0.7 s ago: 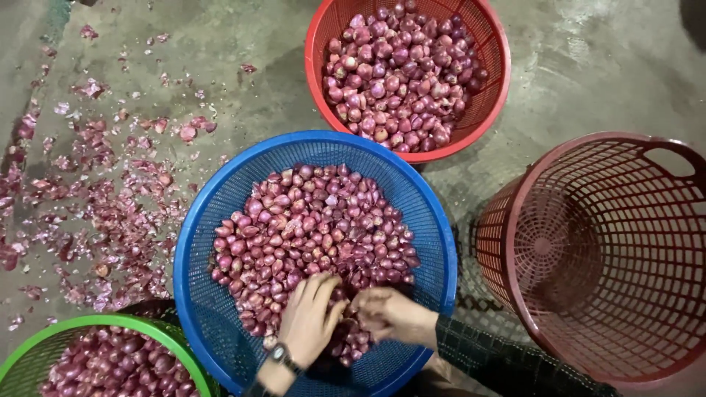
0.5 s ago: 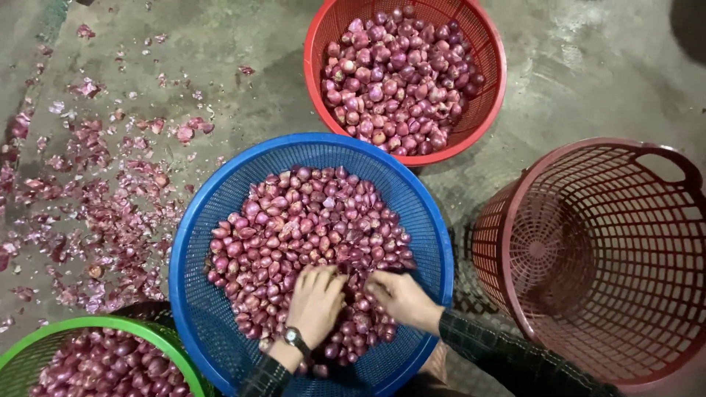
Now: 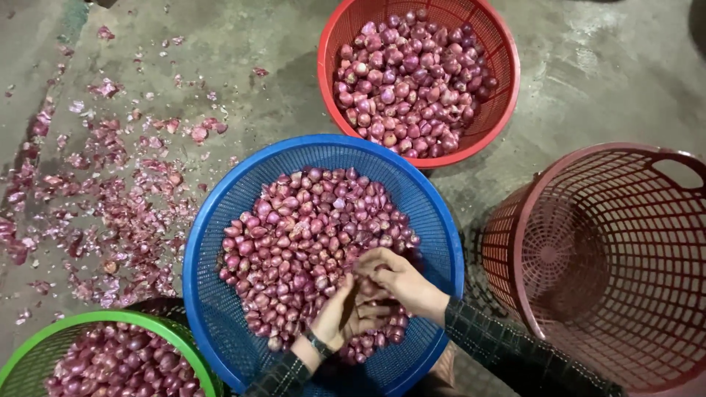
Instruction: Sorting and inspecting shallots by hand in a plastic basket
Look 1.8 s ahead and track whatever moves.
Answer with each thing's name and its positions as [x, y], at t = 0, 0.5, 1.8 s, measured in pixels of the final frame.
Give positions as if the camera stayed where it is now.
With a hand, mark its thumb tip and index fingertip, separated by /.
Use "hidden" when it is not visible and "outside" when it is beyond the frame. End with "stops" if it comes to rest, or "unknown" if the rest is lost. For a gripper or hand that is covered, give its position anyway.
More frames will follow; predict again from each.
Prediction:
small handful of purple shallots: [367, 289] [305, 317] [351, 319]
left hand: [349, 274]/[378, 283] [308, 298]/[319, 301] [356, 332]/[357, 315]
right hand: [374, 271]/[362, 261] [383, 262]/[381, 261] [357, 305]/[351, 321]

